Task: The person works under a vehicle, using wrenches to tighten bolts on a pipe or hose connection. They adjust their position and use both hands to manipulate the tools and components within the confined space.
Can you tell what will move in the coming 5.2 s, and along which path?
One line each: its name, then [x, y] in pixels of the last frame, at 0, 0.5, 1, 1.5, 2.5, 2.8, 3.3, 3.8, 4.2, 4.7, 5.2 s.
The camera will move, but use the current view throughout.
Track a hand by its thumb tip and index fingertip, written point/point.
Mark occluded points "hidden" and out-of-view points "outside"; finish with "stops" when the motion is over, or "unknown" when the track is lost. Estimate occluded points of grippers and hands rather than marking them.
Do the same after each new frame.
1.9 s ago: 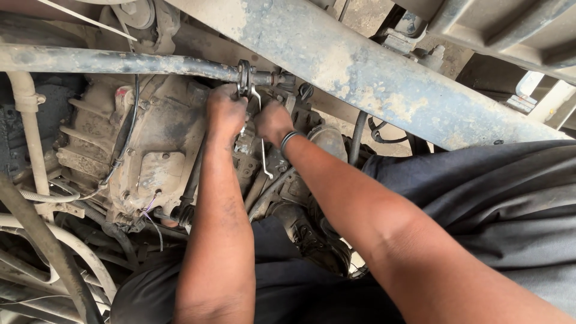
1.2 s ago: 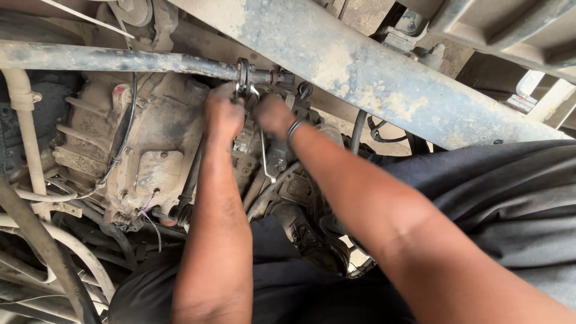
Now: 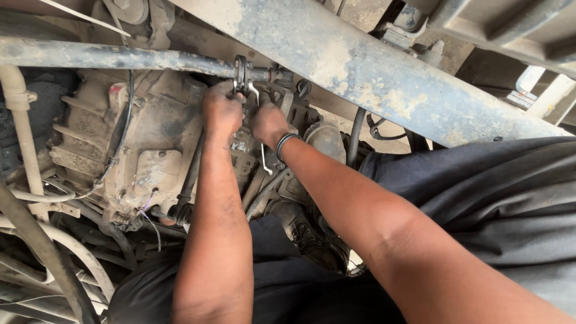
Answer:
long silver offset ring wrench: [261, 131] [271, 132] [265, 134] [274, 142] [271, 133] [277, 136] [260, 130] [264, 136] [267, 130] [277, 124] [275, 100]
right hand: [259, 121]/[263, 113] [254, 103]/[251, 111] [264, 127]/[266, 128] [276, 127]/[276, 128] [258, 113]/[258, 119] [268, 114]/[270, 118] [258, 116]/[264, 116] [264, 110]/[262, 112] [262, 114]/[262, 106] [263, 104]/[264, 108] [258, 93]/[257, 96]

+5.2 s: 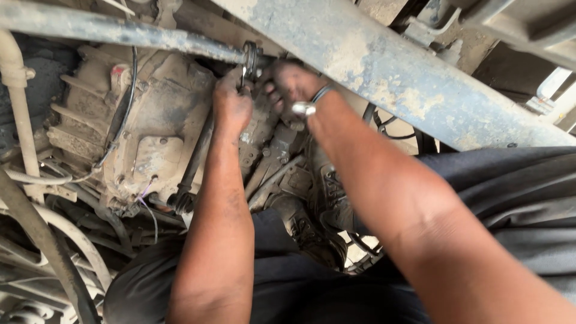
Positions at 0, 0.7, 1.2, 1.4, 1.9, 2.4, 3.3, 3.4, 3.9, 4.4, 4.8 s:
long silver offset ring wrench: [283, 93] [283, 118] [288, 105] [275, 129] [278, 127] [282, 121] [272, 124] [269, 123] [272, 124] [282, 110] [260, 121]
right hand: [266, 85]/[265, 88] [275, 86]/[270, 94] [277, 89]/[272, 95] [272, 108]/[272, 109] [273, 101]/[272, 106] [273, 89]/[269, 93] [280, 118]/[276, 119] [274, 112]/[271, 116] [267, 103]/[272, 105] [272, 84]/[263, 89] [264, 112]/[264, 116]

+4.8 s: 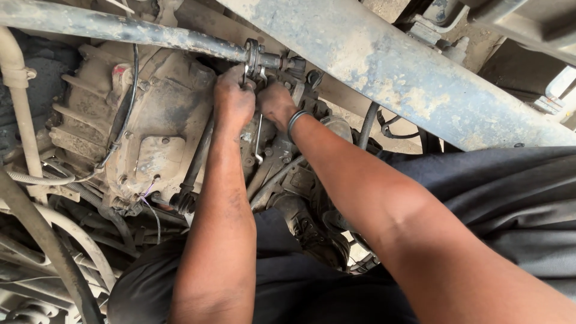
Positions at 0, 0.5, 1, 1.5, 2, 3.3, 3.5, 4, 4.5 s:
long silver offset ring wrench: [261, 117] [271, 126] [279, 118] [280, 108] [263, 119] [282, 120] [280, 123] [286, 98] [265, 124]
right hand: [265, 108]/[265, 112] [272, 109]/[271, 112] [273, 78]/[266, 89] [264, 87]/[260, 92] [265, 102]/[264, 104] [265, 93]/[261, 98] [273, 95]/[269, 98] [270, 85]/[263, 91] [261, 97]/[260, 102]

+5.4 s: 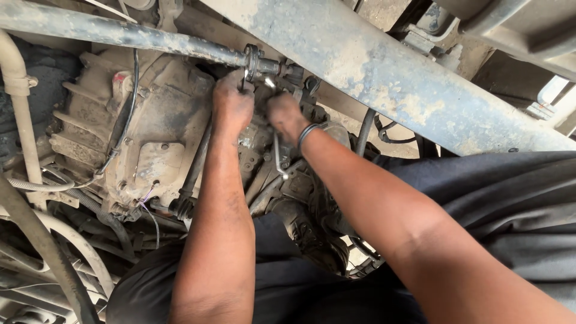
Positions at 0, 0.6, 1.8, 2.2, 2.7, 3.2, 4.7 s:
long silver offset ring wrench: [275, 131] [273, 128] [262, 124] [268, 125] [279, 124] [284, 118] [259, 115]
left hand: [244, 87]/[249, 73] [242, 88]/[249, 72] [241, 88]/[245, 66] [241, 85]/[246, 70] [242, 87]/[245, 68] [243, 87]/[248, 70] [244, 79]/[252, 60]
right hand: [270, 101]/[267, 107] [270, 98]/[266, 104] [259, 107]/[258, 109] [268, 116]/[267, 116] [273, 96]/[269, 100] [281, 87]/[272, 92] [262, 106]/[262, 107]

